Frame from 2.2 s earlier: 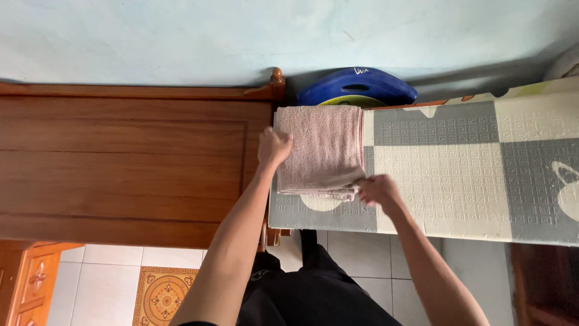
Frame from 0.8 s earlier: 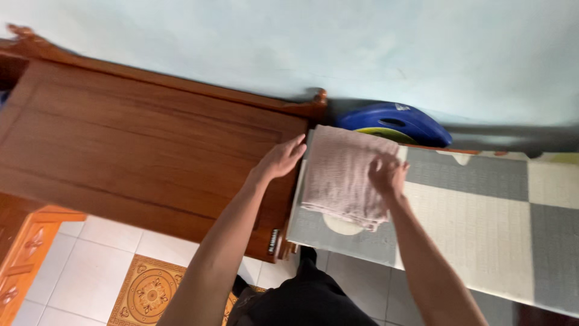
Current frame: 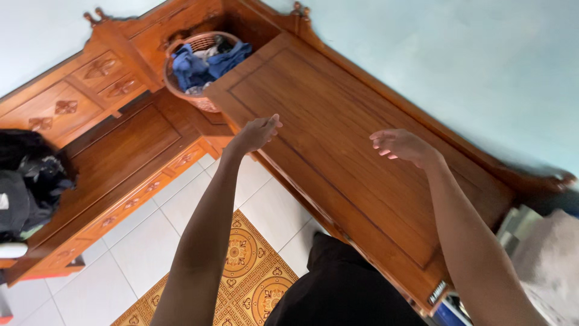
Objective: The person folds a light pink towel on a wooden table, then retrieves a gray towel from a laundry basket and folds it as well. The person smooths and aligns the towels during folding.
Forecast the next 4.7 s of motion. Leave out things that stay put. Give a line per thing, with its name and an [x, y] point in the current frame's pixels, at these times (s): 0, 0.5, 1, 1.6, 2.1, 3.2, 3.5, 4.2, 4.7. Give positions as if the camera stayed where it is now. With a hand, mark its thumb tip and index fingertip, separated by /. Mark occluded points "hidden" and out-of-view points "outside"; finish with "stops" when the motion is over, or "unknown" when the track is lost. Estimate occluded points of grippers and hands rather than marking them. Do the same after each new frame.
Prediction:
gray towel with purple patterned border: [201, 83] [201, 83] [201, 83] [201, 83] [194, 69] outside outside outside outside
blue garment: [217, 63] [217, 63] [217, 63] [217, 63] [217, 63] [173, 17] [203, 72] stops
left hand: [277, 116]/[279, 128] [208, 107]/[215, 117] [179, 95]/[186, 91] [177, 69]/[181, 73] [193, 88]/[196, 92] [194, 65]/[187, 54] [180, 55]/[181, 50] [156, 8]/[162, 4] [139, 22]/[146, 28]
right hand: [375, 142]/[373, 138] [299, 97]/[300, 99] [250, 80]/[251, 82] [231, 78]/[233, 80] [217, 100]/[224, 88] [193, 19]/[197, 15] [212, 27]/[217, 20] [204, 85]/[215, 75] [181, 28]/[188, 34]

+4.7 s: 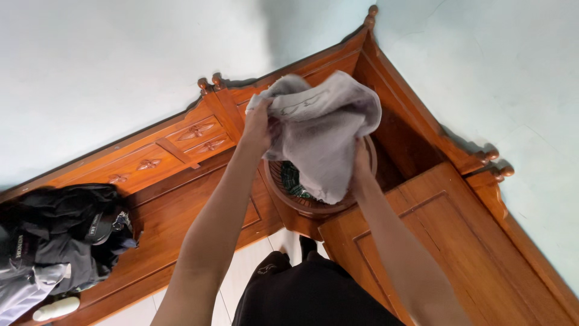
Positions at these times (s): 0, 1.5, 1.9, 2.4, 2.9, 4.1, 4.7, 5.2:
gray towel with purple patterned border: [318, 131] [427, 254] [513, 322] outside outside outside outside outside
left hand: [272, 97]/[275, 100] [419, 233]/[422, 198] [539, 281]/[534, 260] outside [526, 255]/[534, 221] [487, 263]/[490, 218] [457, 251]/[465, 236] [476, 270]/[469, 239]
right hand: [339, 132]/[335, 126] [445, 274]/[455, 239] outside/[471, 317] outside outside outside outside outside

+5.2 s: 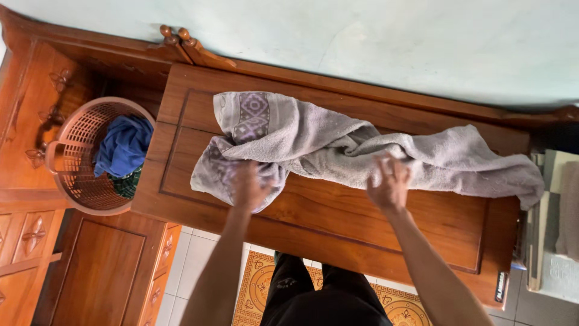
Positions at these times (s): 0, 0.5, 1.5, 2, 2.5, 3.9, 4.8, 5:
gray towel with purple patterned border: [348, 152] [333, 136] [324, 112] [332, 128] [319, 130] [310, 144] [308, 151] [313, 149]
left hand: [276, 183]/[257, 160] [216, 196]/[217, 173] [257, 133]/[248, 111] [247, 135]/[238, 143] [200, 52]/[177, 47] [220, 144]/[209, 125] [241, 114]/[240, 98] [241, 120]/[239, 102]
right hand: [370, 176]/[373, 157] [364, 153]/[368, 130] [358, 125]/[350, 115] [323, 160]/[328, 152] [319, 163]/[312, 141] [319, 145]/[315, 135] [279, 120]/[275, 118] [305, 105]/[300, 98]

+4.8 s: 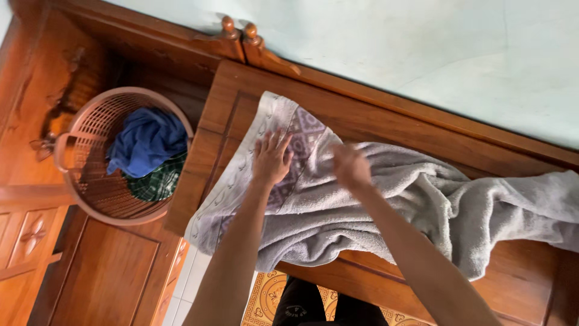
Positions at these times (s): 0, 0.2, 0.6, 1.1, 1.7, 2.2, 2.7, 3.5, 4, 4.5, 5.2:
gray towel with purple patterned border: [380, 199] [386, 197] [389, 197] [389, 186] [386, 189] [341, 173] [304, 164] [319, 163] stops
left hand: [291, 152]/[289, 133] [291, 158]/[287, 137] [281, 141]/[291, 118] [269, 124]/[256, 99] [280, 125]/[262, 98] [350, 187]/[353, 150] [313, 157]/[302, 114] [293, 152]/[305, 106] [294, 154]/[306, 107] [297, 156]/[310, 108] [292, 154]/[309, 106]
right hand: [340, 158]/[333, 155] [372, 138]/[363, 129] [355, 169]/[352, 168] [366, 123]/[366, 107] [496, 219]/[517, 217] [434, 183]/[428, 179] [440, 170]/[444, 156] [547, 149]/[528, 129] [506, 151]/[486, 145] [561, 164]/[550, 153] [462, 174]/[448, 168]

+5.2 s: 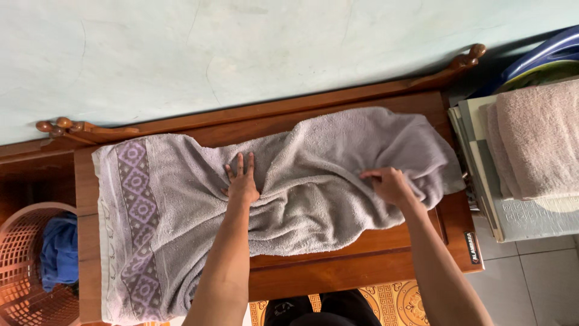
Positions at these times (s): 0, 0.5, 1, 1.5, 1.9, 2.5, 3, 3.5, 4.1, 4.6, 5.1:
gray towel with purple patterned border: [271, 195] [275, 191] [277, 192] [273, 194] [266, 192] [256, 191] [252, 193] [247, 194] [244, 198] [234, 201] [236, 202]
left hand: [247, 195]/[252, 153] [248, 195]/[253, 153] [248, 195]/[252, 153] [267, 183]/[254, 156] [271, 175]/[264, 162] [276, 186]/[256, 180] [274, 184]/[256, 171] [272, 183]/[252, 173] [264, 178]/[252, 193] [228, 182]/[218, 168] [231, 190]/[219, 170]
right hand: [376, 175]/[367, 173] [368, 171]/[376, 149] [343, 171]/[351, 148] [362, 174]/[359, 163] [392, 180]/[392, 168] [379, 166]/[373, 160] [389, 167]/[382, 163] [389, 181]/[397, 155] [394, 193]/[400, 171] [396, 202]/[403, 218] [330, 178]/[325, 165]

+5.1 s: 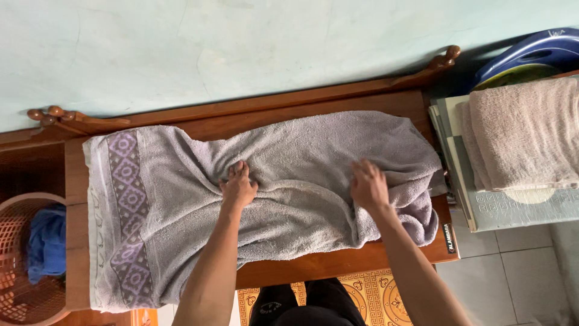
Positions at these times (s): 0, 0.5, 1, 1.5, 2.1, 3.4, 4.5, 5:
gray towel with purple patterned border: [262, 195] [259, 200] [272, 212] [274, 215] [274, 214] [264, 216] [263, 206] [266, 200]
left hand: [257, 182]/[246, 163] [254, 184]/[245, 194] [264, 188]/[250, 202] [266, 191]/[250, 205] [264, 194]/[259, 202] [262, 202]/[245, 161] [228, 165]/[231, 155] [231, 151]/[215, 133]
right hand: [359, 174]/[354, 161] [347, 176]/[351, 176] [339, 167]/[330, 154] [342, 165]/[343, 159] [327, 187]/[330, 172] [368, 179]/[366, 164] [355, 164]/[363, 145] [357, 166]/[364, 147]

